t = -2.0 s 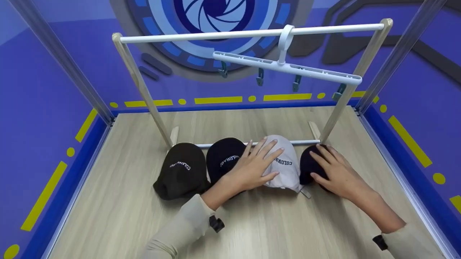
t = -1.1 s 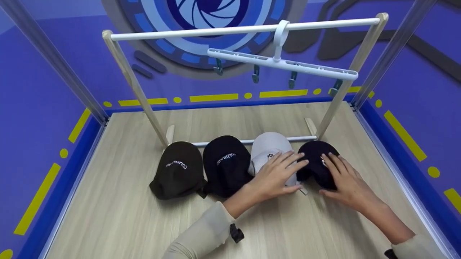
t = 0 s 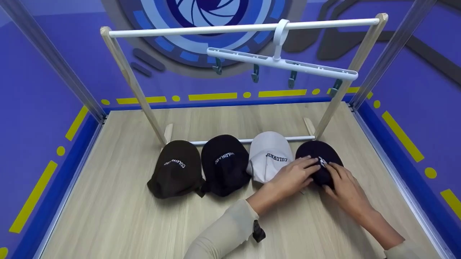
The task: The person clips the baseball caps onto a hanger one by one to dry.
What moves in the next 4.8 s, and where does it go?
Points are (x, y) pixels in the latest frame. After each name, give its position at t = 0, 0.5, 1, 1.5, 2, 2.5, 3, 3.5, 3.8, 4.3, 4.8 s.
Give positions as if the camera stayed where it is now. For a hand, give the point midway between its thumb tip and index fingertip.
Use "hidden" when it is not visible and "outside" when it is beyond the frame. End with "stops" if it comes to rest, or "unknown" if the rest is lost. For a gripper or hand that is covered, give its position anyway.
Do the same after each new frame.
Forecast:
dark navy cap with white logo: (319, 161) (319, 162) (318, 161) (319, 162) (321, 161) (326, 160) (327, 157) (327, 153) (325, 150) (322, 144) (320, 142)
left hand: (318, 174) (318, 174) (318, 171) (317, 166) (312, 163) (315, 159) (317, 156) (312, 147) (309, 146) (305, 137) (308, 121)
right hand: (327, 177) (327, 179) (330, 175) (335, 170) (337, 160) (341, 151) (341, 143) (338, 139) (335, 136) (328, 129) (328, 125)

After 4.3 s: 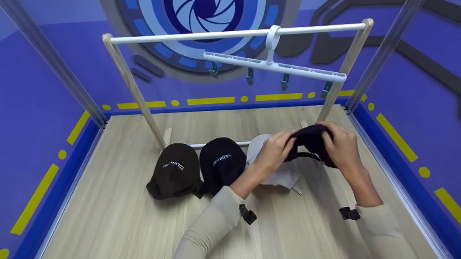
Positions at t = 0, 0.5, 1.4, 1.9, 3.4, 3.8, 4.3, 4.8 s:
left hand: (299, 137) (302, 122) (308, 110) (313, 107) (333, 92) (328, 97) (321, 102) (320, 102)
right hand: (321, 129) (321, 125) (316, 123) (325, 116) (332, 117) (331, 122) (330, 124) (328, 127)

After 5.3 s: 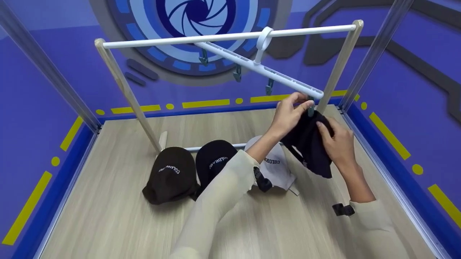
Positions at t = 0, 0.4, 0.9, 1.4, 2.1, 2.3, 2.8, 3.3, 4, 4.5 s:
dark navy cap with white logo: (309, 142) (311, 141) (310, 141) (310, 139) (306, 136) (301, 135) (287, 134) stops
white baseball cap: (272, 165) (272, 165) (272, 165) (272, 165) (272, 165) (272, 165) (272, 165) (272, 165) (272, 165) (260, 163)
white hanger with green clips: (258, 68) (258, 68) (260, 66) (262, 65) (264, 63) (261, 61) (252, 59) stops
left hand: (314, 103) (314, 102) (313, 104) (306, 111) (280, 125) (274, 127) (261, 134) (254, 147) (247, 160) (253, 170)
right hand: (320, 123) (321, 122) (321, 122) (322, 121) (320, 121) (319, 123) (308, 132) (288, 149) (275, 165) (267, 176)

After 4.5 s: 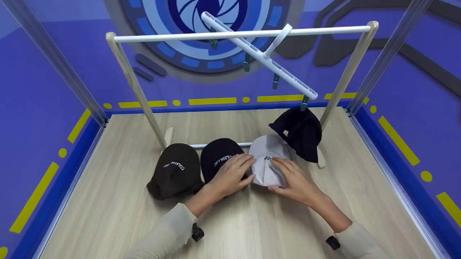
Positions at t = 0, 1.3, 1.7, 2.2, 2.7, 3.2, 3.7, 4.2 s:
left hand: (258, 170) (267, 181) (265, 180) (265, 179) (266, 178) (268, 175) (269, 173) (270, 171)
right hand: (272, 176) (280, 179) (280, 179) (280, 180) (281, 178) (281, 175) (282, 171) (284, 170)

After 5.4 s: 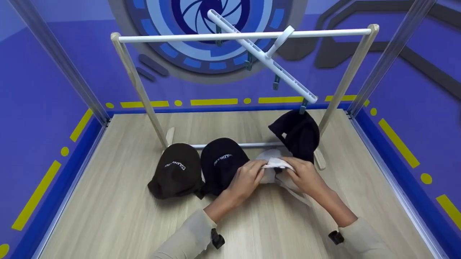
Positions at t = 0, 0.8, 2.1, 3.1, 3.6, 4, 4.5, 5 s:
white baseball cap: (275, 168) (280, 170) (280, 171) (279, 170) (279, 166) (280, 160) (279, 153) (277, 142)
left hand: (269, 168) (272, 158) (274, 153) (272, 151) (274, 147) (275, 141) (274, 133) (273, 119)
right hand: (285, 165) (287, 159) (284, 157) (282, 157) (284, 153) (285, 148) (283, 140) (280, 128)

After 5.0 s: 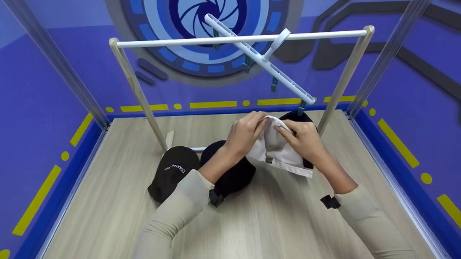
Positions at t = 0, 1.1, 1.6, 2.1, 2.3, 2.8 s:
white baseball cap: (276, 144) (273, 131) (275, 129) (274, 131) (273, 132) (271, 134)
left hand: (271, 121) (270, 106) (275, 102) (272, 85) (276, 83) (281, 87)
right hand: (278, 130) (276, 115) (279, 111) (281, 114) (281, 115) (280, 120)

